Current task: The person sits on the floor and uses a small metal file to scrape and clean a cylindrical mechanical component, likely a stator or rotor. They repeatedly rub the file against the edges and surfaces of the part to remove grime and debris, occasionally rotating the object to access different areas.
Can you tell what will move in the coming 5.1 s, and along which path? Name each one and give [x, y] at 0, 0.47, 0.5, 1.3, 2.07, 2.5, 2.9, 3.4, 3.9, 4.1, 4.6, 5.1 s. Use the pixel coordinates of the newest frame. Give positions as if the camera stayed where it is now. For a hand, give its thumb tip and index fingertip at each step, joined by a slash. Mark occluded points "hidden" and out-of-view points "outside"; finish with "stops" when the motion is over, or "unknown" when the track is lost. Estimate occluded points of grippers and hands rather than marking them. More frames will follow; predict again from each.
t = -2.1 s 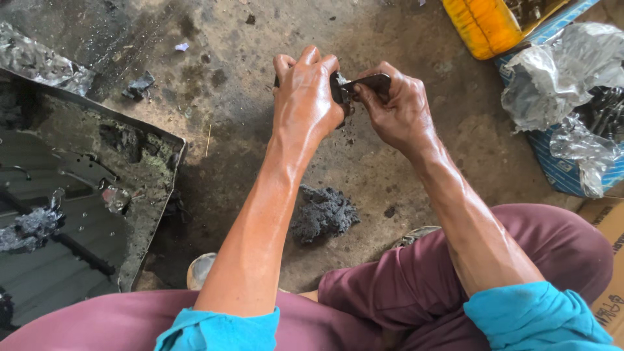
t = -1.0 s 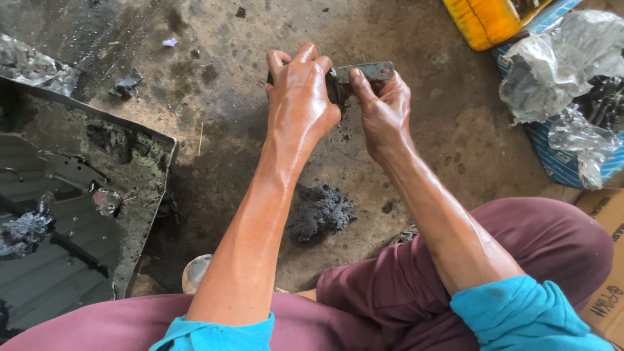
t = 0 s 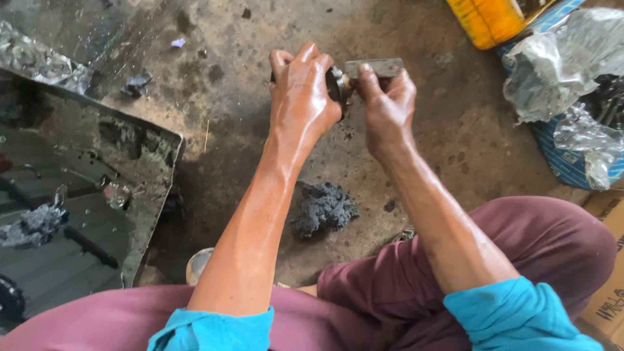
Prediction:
metal water pump with black pulley: [316, 83] [315, 83] [317, 82] [316, 84] [320, 80] [319, 85] [315, 89] [317, 76] [318, 70] [318, 67] [314, 67] [313, 63]
small flat metal file: [374, 68] [364, 65] [364, 64] [362, 65] [376, 53] [363, 59] [352, 69] [357, 44] [359, 70] [360, 58] [373, 55] [368, 40]
left hand: [329, 100]/[328, 72] [325, 97]/[330, 70] [325, 95]/[331, 71] [331, 100]/[330, 72] [326, 100]/[334, 64] [325, 91]/[329, 59] [310, 93]/[330, 57] [314, 70]/[329, 46] [312, 80]/[333, 39] [313, 83]/[329, 38] [330, 92]/[331, 44] [310, 82]/[320, 49]
right hand: [362, 63]/[363, 65] [354, 66]/[356, 70] [354, 66]/[356, 70] [351, 65]/[356, 71] [364, 55]/[366, 54] [355, 69]/[359, 62] [346, 77]/[350, 74] [347, 59]/[354, 46] [350, 82]/[359, 68] [350, 76]/[362, 68] [358, 66]/[365, 59] [358, 51]/[359, 48]

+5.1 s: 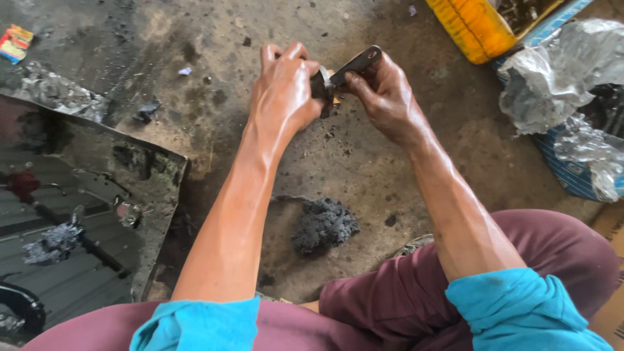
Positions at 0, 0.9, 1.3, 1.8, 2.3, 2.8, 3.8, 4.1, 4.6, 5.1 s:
metal water pump with black pulley: [308, 88] [306, 88] [309, 88] [308, 82] [311, 73] [306, 162] [318, 156] stops
small flat metal file: [356, 65] [344, 66] [349, 70] [382, 77] [412, 120] [406, 140] [355, 139] [355, 143] [369, 127] [362, 137]
left hand: [306, 105]/[315, 75] [311, 102]/[314, 64] [316, 99]/[313, 64] [333, 90]/[315, 56] [327, 107]/[303, 71] [316, 197]/[306, 149] [331, 168]/[329, 131] [336, 163]/[325, 136] [335, 146]/[333, 128] [332, 153]/[334, 135]
right hand: [347, 75]/[348, 72] [340, 76]/[341, 74] [345, 79]/[347, 77] [374, 86]/[369, 85] [389, 129]/[393, 125] [391, 154]/[402, 140] [351, 145]/[347, 139] [351, 149]/[350, 143] [361, 129]/[371, 117] [351, 130]/[352, 127]

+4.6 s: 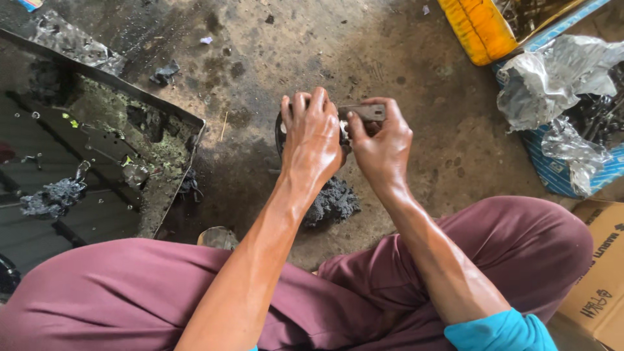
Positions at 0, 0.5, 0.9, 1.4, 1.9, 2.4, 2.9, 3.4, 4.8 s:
small flat metal file: [363, 113] [355, 123] [358, 115] [347, 118] [345, 118] [347, 115] [349, 119] [351, 118] [361, 112]
left hand: [329, 129]/[329, 112] [326, 135]/[329, 118] [336, 156]/[318, 120] [328, 137]/[324, 122] [327, 142]/[323, 122] [327, 150]/[322, 126] [329, 150]/[321, 123] [325, 150]/[322, 128] [319, 143]/[308, 109]
right hand: [354, 115]/[365, 104] [345, 115]/[346, 113] [347, 111]/[352, 107] [339, 115]/[347, 111] [339, 115]/[348, 112] [340, 116]/[349, 112] [342, 114]/[350, 112] [344, 112]/[348, 111] [354, 109]/[365, 97]

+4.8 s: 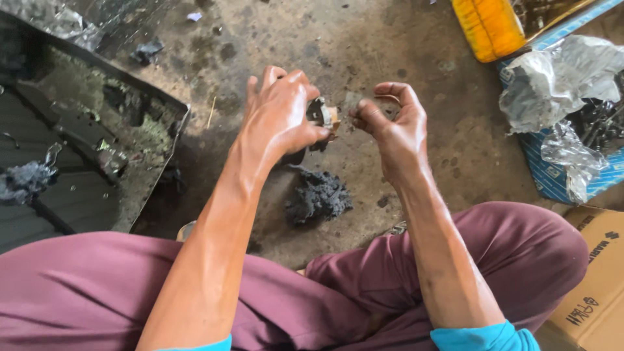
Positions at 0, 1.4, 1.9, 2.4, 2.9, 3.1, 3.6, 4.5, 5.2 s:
metal water pump with black pulley: [308, 119] [312, 110] [306, 100] [307, 97] [309, 98] [310, 94] [309, 96] [305, 85] [303, 87]
small flat metal file: [371, 105] [386, 98] [344, 83] [344, 92] [345, 87] [348, 87] [345, 87] [339, 62] [350, 64]
left hand: [323, 137]/[313, 98] [315, 135]/[325, 86] [310, 115]/[310, 86] [310, 114]/[312, 87] [308, 104]/[314, 86] [310, 101]/[312, 86] [310, 100]/[312, 87] [307, 120]/[319, 56] [293, 109]/[316, 56]
right hand: [364, 102]/[376, 89] [378, 99]/[384, 95] [336, 90]/[337, 88] [337, 100]/[341, 99] [336, 94]/[341, 92] [338, 92]/[344, 90] [336, 95]/[341, 95] [328, 74]/[336, 86] [338, 75]/[338, 81]

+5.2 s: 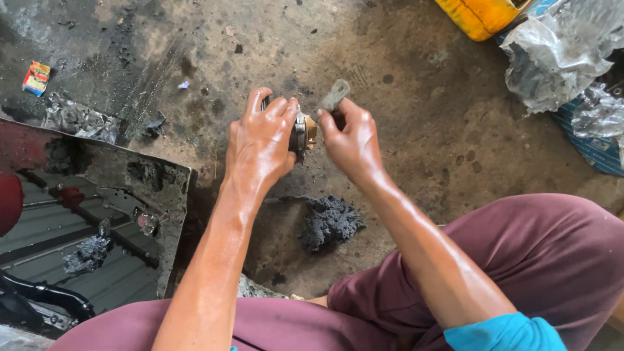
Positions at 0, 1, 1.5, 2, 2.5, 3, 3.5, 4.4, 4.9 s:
metal water pump with black pulley: [289, 134] [290, 133] [288, 127] [290, 121] [292, 118] [292, 112] [292, 115] [265, 101] [262, 97]
small flat metal file: [331, 98] [324, 99] [321, 97] [325, 104] [327, 103] [336, 101] [328, 92] [348, 89] [315, 99]
left hand: [285, 155]/[294, 102] [281, 144]/[295, 100] [279, 144]/[291, 102] [285, 138]/[292, 104] [289, 133]/[292, 106] [290, 134]/[285, 109] [292, 148]/[298, 90] [285, 95]/[259, 65] [246, 75]/[244, 56]
right hand: [321, 112]/[323, 117] [315, 114]/[319, 118] [313, 111]/[323, 120] [314, 118]/[326, 124] [319, 114]/[326, 118] [325, 115]/[325, 120] [319, 107]/[321, 105] [338, 100]/[348, 91] [312, 110]/[319, 88]

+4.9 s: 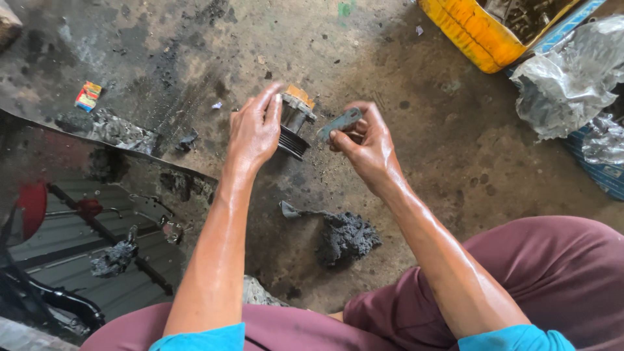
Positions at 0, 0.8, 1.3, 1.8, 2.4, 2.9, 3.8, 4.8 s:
metal water pump with black pulley: [292, 120] [294, 119] [295, 130] [291, 136] [298, 138] [315, 141] [314, 141] [319, 147]
small flat metal file: [339, 124] [325, 115] [319, 125] [316, 145] [308, 149] [343, 119] [338, 137] [350, 131]
left hand: [280, 100]/[279, 84] [306, 163]/[294, 87] [306, 100]/[275, 77] [287, 106]/[283, 106] [296, 107]/[287, 109] [327, 115]/[313, 113] [328, 117]/[317, 115] [326, 122]/[324, 120]
right hand: [336, 133]/[344, 114] [327, 114]/[332, 105] [323, 128]/[324, 120] [324, 149]/[320, 140] [323, 160]/[314, 149] [346, 120]/[346, 114] [343, 139]/[343, 135] [355, 134]/[356, 127]

